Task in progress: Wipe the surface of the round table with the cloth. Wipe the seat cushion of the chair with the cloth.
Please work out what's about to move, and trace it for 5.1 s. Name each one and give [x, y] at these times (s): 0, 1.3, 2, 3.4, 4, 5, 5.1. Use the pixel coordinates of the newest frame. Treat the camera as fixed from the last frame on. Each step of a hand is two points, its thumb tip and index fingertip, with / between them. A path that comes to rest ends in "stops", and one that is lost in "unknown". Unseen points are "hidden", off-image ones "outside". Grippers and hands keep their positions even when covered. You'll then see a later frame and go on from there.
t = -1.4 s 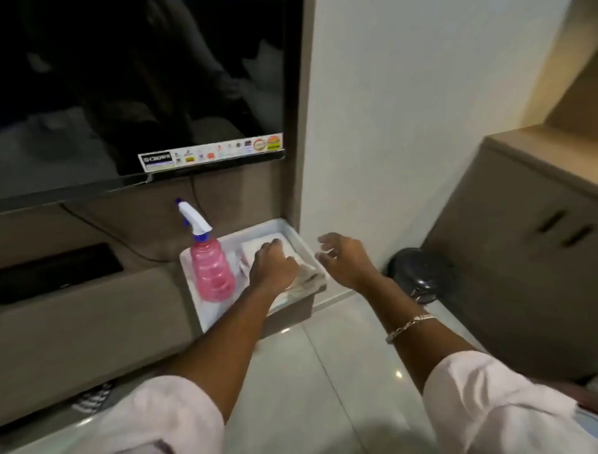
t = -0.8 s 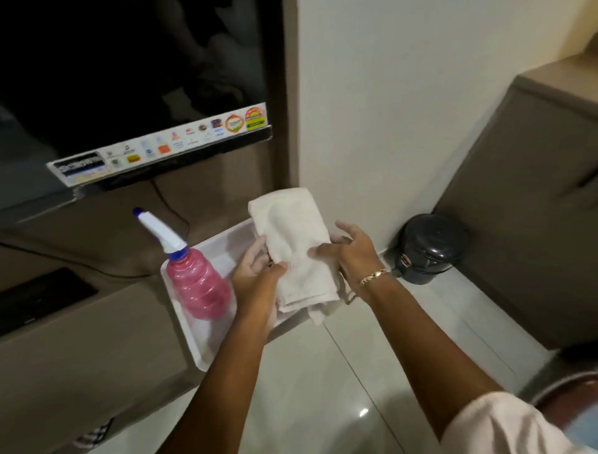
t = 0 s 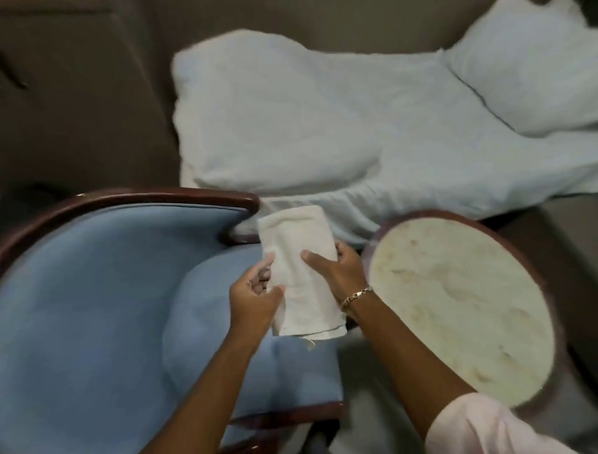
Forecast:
white folded cloth: [301, 271] [378, 303] [489, 265] [265, 307] [271, 345] [67, 290] [55, 346]
left hand: [282, 290]/[273, 260] [321, 285]/[306, 260] [413, 271]/[400, 247] [219, 374]/[171, 384] [169, 410]/[110, 423] [19, 385]/outside [22, 387]/outside
right hand: [301, 253]/[314, 246] [363, 304]/[375, 282] [468, 254]/[481, 244] [251, 314]/[241, 299] [274, 370]/[254, 351] [30, 292]/[59, 266] [27, 360]/[37, 322]

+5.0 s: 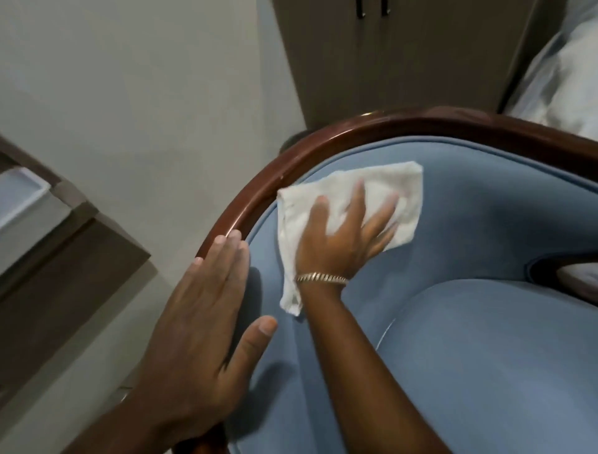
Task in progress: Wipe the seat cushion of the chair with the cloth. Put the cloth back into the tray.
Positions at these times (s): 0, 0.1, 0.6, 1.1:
white folded cloth: [344, 220] [309, 279] [369, 293] outside
left hand: [270, 314]/[251, 245] [269, 316]/[252, 247] [280, 329]/[250, 254] outside/[76, 176]
right hand: [316, 201]/[351, 187] [281, 277]/[307, 239] [361, 276]/[385, 267] outside

